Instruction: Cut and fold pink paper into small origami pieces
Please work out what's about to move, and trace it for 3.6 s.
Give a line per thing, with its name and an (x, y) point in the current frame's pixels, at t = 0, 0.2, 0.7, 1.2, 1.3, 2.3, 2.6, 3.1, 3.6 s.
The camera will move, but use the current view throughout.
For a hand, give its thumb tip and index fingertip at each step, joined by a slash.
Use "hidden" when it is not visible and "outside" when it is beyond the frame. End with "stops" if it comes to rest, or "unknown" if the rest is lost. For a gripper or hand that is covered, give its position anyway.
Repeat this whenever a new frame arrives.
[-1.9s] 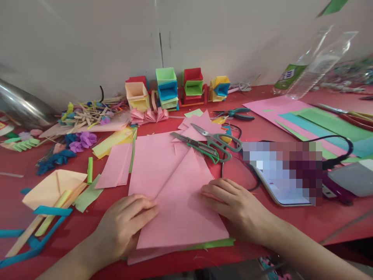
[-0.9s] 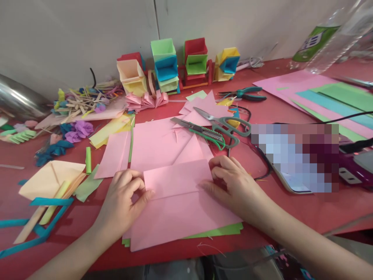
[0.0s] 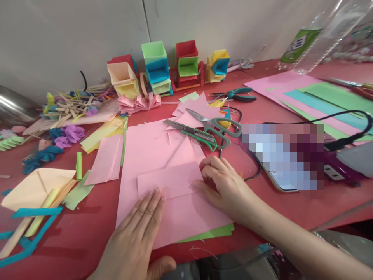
creased pink paper: (169, 181) (168, 181) (168, 180) (173, 182) (173, 183) (179, 191) (155, 193) (158, 195) (168, 197)
green utility knife: (193, 133) (193, 133) (193, 133) (193, 133) (193, 133) (209, 134) (225, 175) (231, 207) (229, 210)
left hand: (175, 262)/(166, 199) (176, 260)/(166, 199) (179, 258)/(168, 199) (175, 257)/(162, 201) (170, 257)/(160, 201) (178, 188)/(174, 177) (159, 187)/(156, 184) (161, 185)/(161, 180) (171, 201)/(189, 189)
right hand: (199, 180)/(207, 185) (199, 180)/(205, 186) (189, 211)/(180, 204) (225, 200)/(206, 192) (227, 194)/(206, 187) (215, 149)/(214, 142) (241, 189)/(233, 169) (249, 213)/(231, 194) (253, 219)/(230, 198)

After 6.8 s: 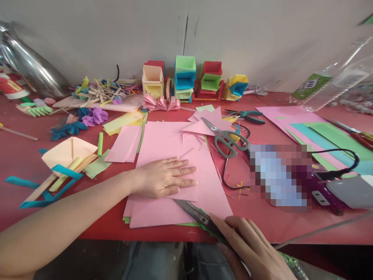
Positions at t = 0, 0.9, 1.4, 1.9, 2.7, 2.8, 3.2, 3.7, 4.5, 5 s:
creased pink paper: (174, 191) (174, 192) (175, 193) (175, 193) (174, 193) (174, 193) (174, 193) (174, 193) (178, 184) (166, 175)
green utility knife: hidden (205, 215) (205, 218) (198, 217) (191, 218) (188, 217) (179, 217) (169, 216) (228, 147) (227, 144)
left hand: (180, 192)/(195, 183) (187, 192)/(199, 180) (185, 189)/(199, 178) (186, 188)/(200, 179) (186, 189)/(199, 179) (186, 189)/(199, 179) (186, 188)/(200, 179) (185, 188)/(199, 178) (175, 192)/(168, 171) (164, 171)/(159, 165)

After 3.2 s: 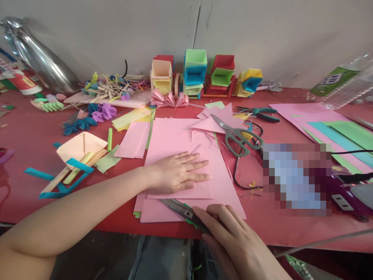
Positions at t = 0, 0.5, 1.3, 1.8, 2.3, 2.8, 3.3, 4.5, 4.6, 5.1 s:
creased pink paper: (183, 191) (183, 191) (188, 182) (176, 173) (180, 145) (187, 137) (194, 132) (199, 123) (201, 125) (197, 126)
creased pink paper: hidden hidden hidden hidden hidden hidden hidden (183, 114) (180, 116) (171, 116)
green utility knife: (189, 215) (179, 214) (240, 146) (232, 144) stops
left hand: (196, 186)/(210, 177) (195, 186)/(209, 177) (185, 190)/(177, 169) (174, 169)/(169, 162) (141, 127)/(137, 116) (175, 139)/(170, 138) (189, 128)/(179, 118) (194, 138)/(188, 119) (191, 136)/(186, 120) (185, 128)/(180, 120)
right hand: (209, 231)/(193, 210) (197, 230)/(183, 208) (257, 163)/(251, 147) (191, 151)/(189, 140) (197, 138)/(194, 131) (213, 132)/(205, 124) (208, 123)/(209, 135) (204, 135)/(200, 119) (204, 134)/(200, 120) (203, 135)/(200, 130)

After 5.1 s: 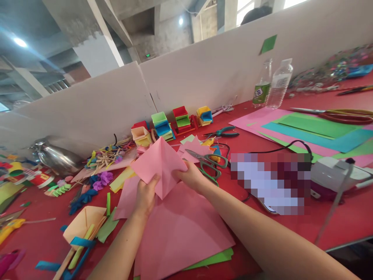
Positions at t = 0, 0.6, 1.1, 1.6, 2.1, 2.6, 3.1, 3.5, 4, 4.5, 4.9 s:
creased pink paper: (168, 167) (179, 178) (176, 175) (177, 160) (178, 198) (181, 208) (181, 210) (179, 209) (182, 208) (178, 210) (175, 215)
creased pink paper: (149, 166) (157, 168) (155, 166) (146, 167) (149, 171) stops
left hand: (159, 173)/(156, 166) (165, 176)/(163, 173) (155, 171)/(159, 169) (141, 168)/(137, 163) (182, 246)/(189, 198) (164, 275)/(181, 212) (165, 215)/(154, 184) (185, 244)/(194, 229) (182, 239)/(193, 226) (182, 244)/(194, 230) (183, 245)/(193, 231)
right hand: (174, 173)/(171, 170) (177, 160)/(178, 161) (179, 160)/(191, 166) (187, 151)/(192, 158) (193, 183)/(184, 166) (203, 213)/(189, 209) (197, 202)/(195, 203) (201, 204)/(186, 189) (203, 209)/(191, 198) (197, 209)/(189, 206) (195, 210)/(186, 202)

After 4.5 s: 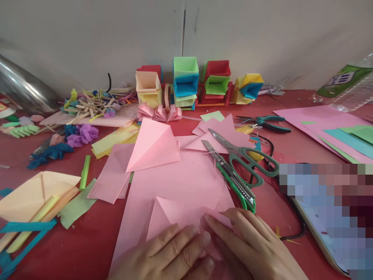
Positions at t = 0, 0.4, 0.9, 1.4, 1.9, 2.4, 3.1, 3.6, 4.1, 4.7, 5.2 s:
creased pink paper: (189, 219) (183, 225) (184, 221) (185, 222) (184, 222) (187, 223) (186, 223) (187, 223) (188, 226) (183, 232) (173, 236)
left hand: (191, 279)/(211, 260) outside/(209, 262) (185, 272)/(198, 247) (187, 273)/(199, 248) (186, 271)/(200, 247) (180, 270)/(199, 250) (181, 269)/(203, 252) unknown
right hand: (232, 242)/(210, 221) (222, 236)/(205, 212) (221, 220)/(201, 207) (218, 225)/(205, 208) (220, 220)/(205, 206) (224, 223)/(207, 206) (223, 224)/(208, 204) (219, 258)/(203, 238) outside/(203, 255) (238, 279)/(216, 253) outside/(177, 262)

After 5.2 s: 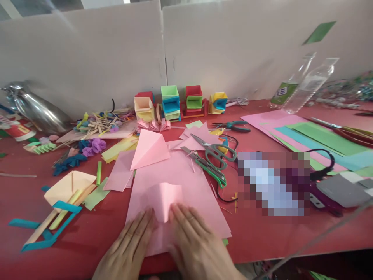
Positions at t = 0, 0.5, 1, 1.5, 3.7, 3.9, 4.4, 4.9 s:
creased pink paper: (166, 202) (174, 197) (176, 203) (170, 208) (177, 165) (176, 176) (173, 158) (161, 143)
left hand: (156, 267)/(155, 222) (150, 260)/(151, 222) (158, 274)/(154, 223) outside/(151, 250) (186, 152)/(178, 159) (183, 156)/(174, 165) (172, 152)/(168, 163) (162, 138)/(158, 148)
right hand: (171, 240)/(168, 213) (161, 256)/(160, 224) (209, 234)/(196, 215) (197, 225)/(190, 207) (180, 144)/(181, 145) (183, 145)/(184, 149) (193, 132)/(192, 134) (180, 135)/(182, 126)

